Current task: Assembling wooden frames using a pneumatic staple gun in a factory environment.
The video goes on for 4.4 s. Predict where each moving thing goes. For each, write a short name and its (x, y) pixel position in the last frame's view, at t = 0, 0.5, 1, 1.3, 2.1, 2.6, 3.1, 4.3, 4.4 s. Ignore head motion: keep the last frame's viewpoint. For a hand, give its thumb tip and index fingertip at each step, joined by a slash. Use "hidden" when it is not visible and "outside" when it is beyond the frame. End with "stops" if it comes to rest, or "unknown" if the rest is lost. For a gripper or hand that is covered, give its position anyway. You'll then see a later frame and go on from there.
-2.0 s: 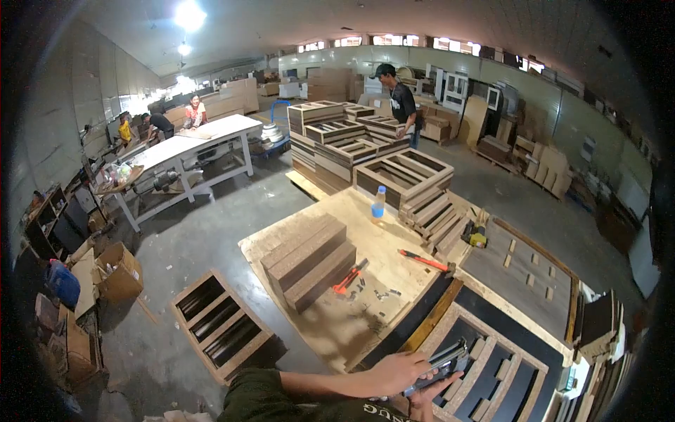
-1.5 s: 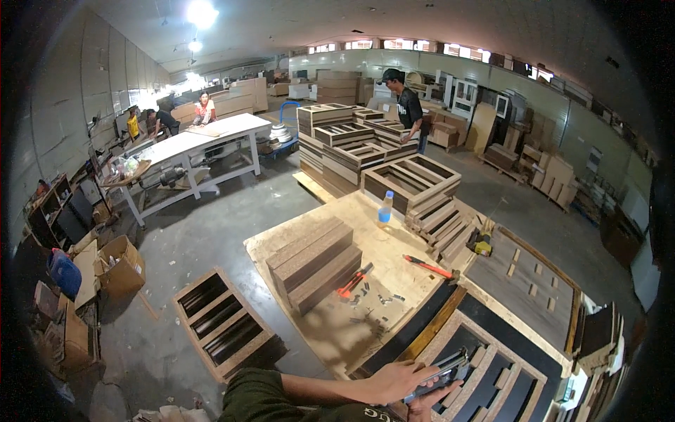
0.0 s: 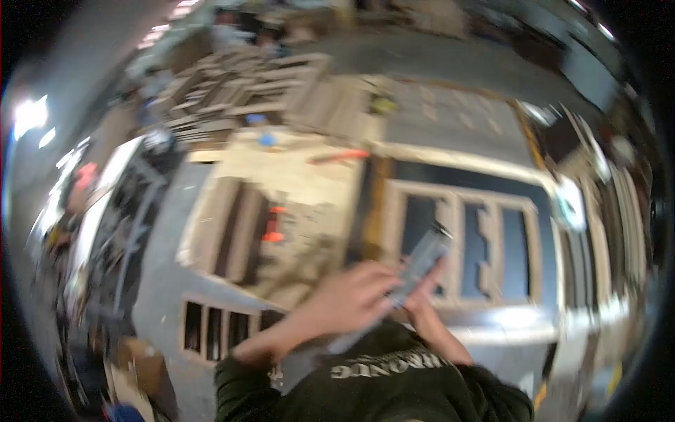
grey pneumatic staple gun: (406, 280) (384, 279) (393, 300) (390, 294) (398, 278) (397, 287) (393, 294) (397, 291) (399, 290)
short strip of metal staples: hidden hidden hidden hidden hidden (354, 229) (392, 264) hidden hidden
left hand: (386, 305)/(393, 283) (329, 284)/(336, 259) (280, 244)/(280, 240) (284, 243)/(285, 239) (313, 228)/(311, 226) (354, 232)/(353, 225) (386, 271)/(385, 264) (402, 272)/(398, 268) (401, 270)/(399, 264)
right hand: (443, 263)/(407, 255) (440, 261)/(413, 272) (440, 267)/(413, 280) (445, 261)/(421, 275) (446, 257)/(422, 269) (443, 258)/(421, 272) (446, 268)/(406, 268) (453, 268)/(418, 277) (452, 268)/(419, 277)

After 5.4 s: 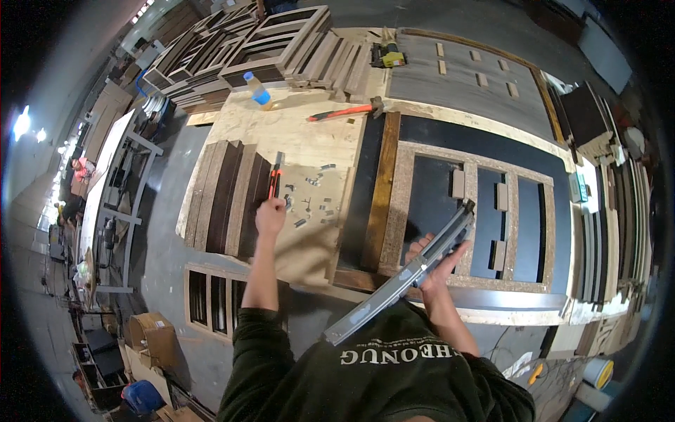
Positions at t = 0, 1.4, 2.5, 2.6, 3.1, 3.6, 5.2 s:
grey pneumatic staple gun: (411, 272) (401, 271) (408, 262) (412, 259) (423, 267) (414, 257) (361, 295)
left hand: (280, 207)/(279, 203) (301, 209)/(306, 200) (400, 256)/(404, 243) (382, 259)/(384, 246) (305, 324)/(360, 288) (328, 311)/(355, 267) (374, 311)/(367, 303)
right hand: (470, 241)/(433, 245) (467, 239)/(437, 254) (469, 245)/(436, 241) (469, 246)/(437, 240) (474, 245)/(437, 243) (470, 244)/(428, 255) (406, 331)/(398, 309)

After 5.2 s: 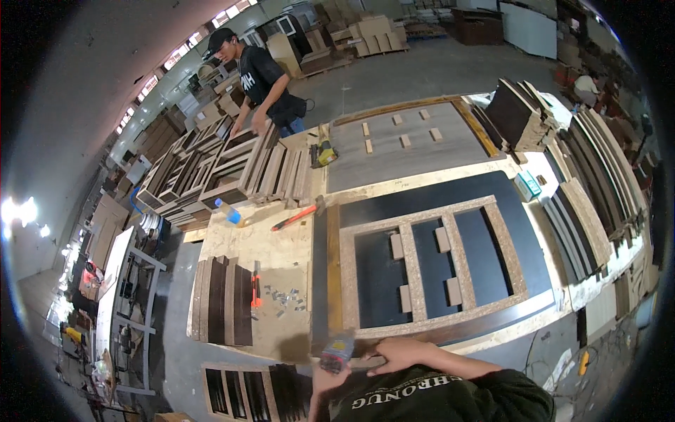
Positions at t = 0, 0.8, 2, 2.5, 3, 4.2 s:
grey pneumatic staple gun: (335, 357) (372, 330) (369, 234) (371, 231) stops
left hand: (349, 367)/(343, 362) (376, 347)/(359, 321) (364, 247)/(361, 223) (368, 240)/(362, 226) (369, 233)/(364, 221) (374, 237)/(363, 226)
right hand: (372, 375)/(365, 360) (467, 256)/(463, 238) (464, 216)/(461, 204) stops

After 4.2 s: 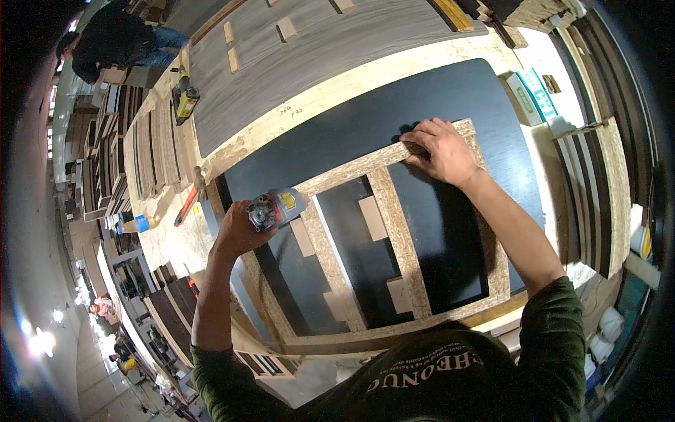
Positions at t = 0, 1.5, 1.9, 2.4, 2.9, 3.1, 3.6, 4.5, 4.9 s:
grey pneumatic staple gun: (274, 210) (325, 177) (328, 174) (336, 170) (403, 136) (404, 134) (381, 167) (337, 325) (329, 321)
left hand: (273, 229)/(255, 210) (334, 202)/(318, 172) (330, 198)/(320, 178) (338, 190)/(332, 172) (405, 161)/(396, 147) (403, 158)/(393, 148) (382, 191)/(369, 181) (347, 336)/(339, 320) (328, 335)/(325, 319)
right hand: (412, 157)/(407, 137) (460, 129)/(457, 121) (459, 129)/(457, 121) (462, 132)/(456, 118) (462, 155)/(454, 112) (460, 155)/(457, 112) (452, 167)/(466, 129) (455, 155)/(463, 131) (454, 159)/(467, 137)

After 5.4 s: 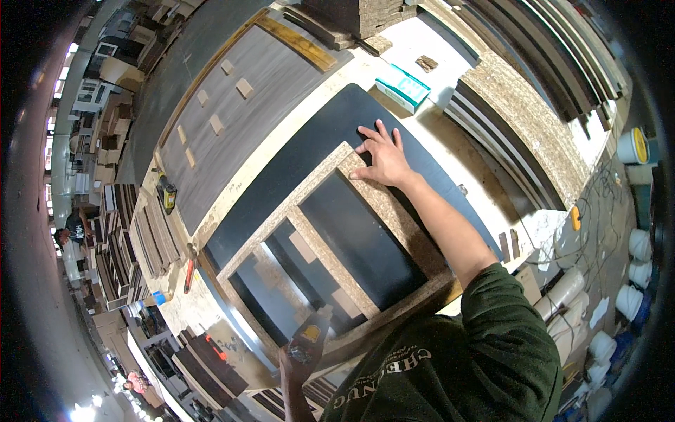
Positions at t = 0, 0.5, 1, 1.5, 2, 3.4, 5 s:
grey pneumatic staple gun: (308, 337) (309, 339) (303, 337) (291, 193) (308, 167) (317, 153) (252, 370)
left hand: (305, 344)/(306, 334) (313, 348)/(309, 336) (306, 343)/(300, 333) (295, 211)/(283, 201) (309, 187)/(303, 179) (320, 172)/(311, 168) (261, 362)/(251, 363)
right hand: (354, 178)/(361, 155) (355, 179)/(347, 135) (354, 178)/(345, 140) (356, 180)/(348, 142) unknown

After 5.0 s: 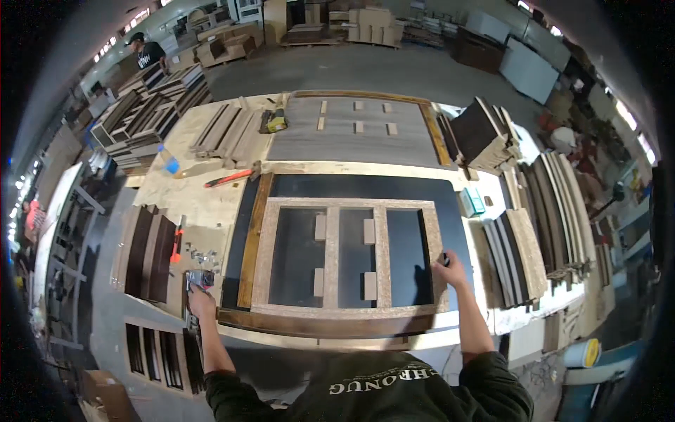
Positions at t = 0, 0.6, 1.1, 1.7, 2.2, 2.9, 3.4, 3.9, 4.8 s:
particleboard frame with two crossbars: (353, 256) (356, 255) (362, 218) (371, 201) (358, 262) (353, 256) (348, 257) (352, 259) (357, 260)
left hand: (212, 292)/(200, 285) (284, 271)/(265, 256) (268, 238)/(247, 224) (259, 206)/(251, 200) (265, 271)/(253, 255) (269, 266)/(254, 250) (272, 276)/(255, 257) (277, 275)/(259, 257) (267, 274)/(255, 262)
right hand: (438, 267)/(451, 253) (437, 268)/(452, 265) (455, 239)/(473, 235) (458, 220)/(465, 212) (475, 309)/(457, 286) (435, 292)/(449, 285) (436, 294)/(451, 287) (439, 293)/(453, 288) (439, 294)/(451, 293)

